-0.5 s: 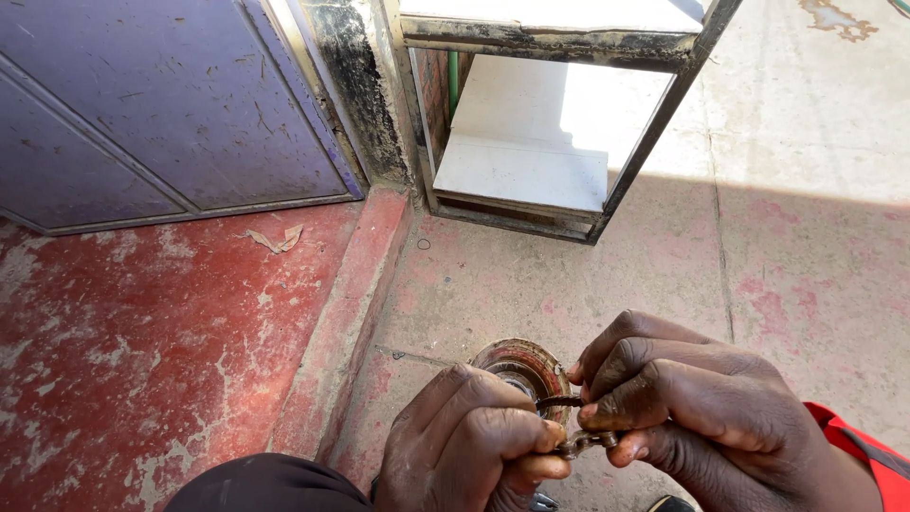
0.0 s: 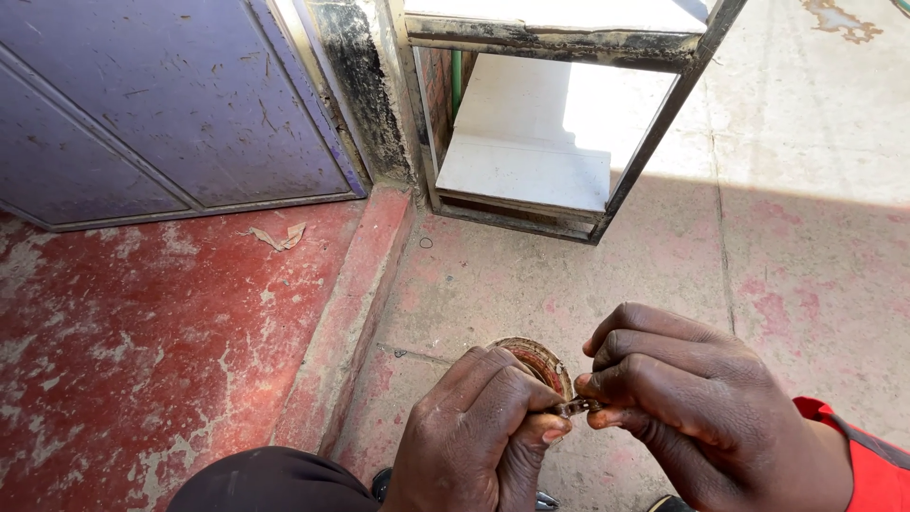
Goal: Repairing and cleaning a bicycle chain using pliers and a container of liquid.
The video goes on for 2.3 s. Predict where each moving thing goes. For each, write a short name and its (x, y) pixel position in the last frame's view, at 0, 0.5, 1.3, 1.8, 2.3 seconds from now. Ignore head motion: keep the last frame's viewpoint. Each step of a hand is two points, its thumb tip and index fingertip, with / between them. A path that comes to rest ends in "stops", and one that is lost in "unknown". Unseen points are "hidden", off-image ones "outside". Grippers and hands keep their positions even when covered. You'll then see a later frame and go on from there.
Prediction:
rusty bicycle chain: (573, 407) (565, 397) (561, 395) (565, 413) (555, 388)
left hand: (555, 419)/(550, 414) (555, 404)/(557, 396) (546, 398)/(547, 398) (556, 406)/(554, 404) (520, 391)/(531, 383)
right hand: (605, 421)/(604, 416) (593, 407)/(594, 412) (562, 411)/(583, 426) (588, 415)/(587, 421) (586, 395)/(577, 419)

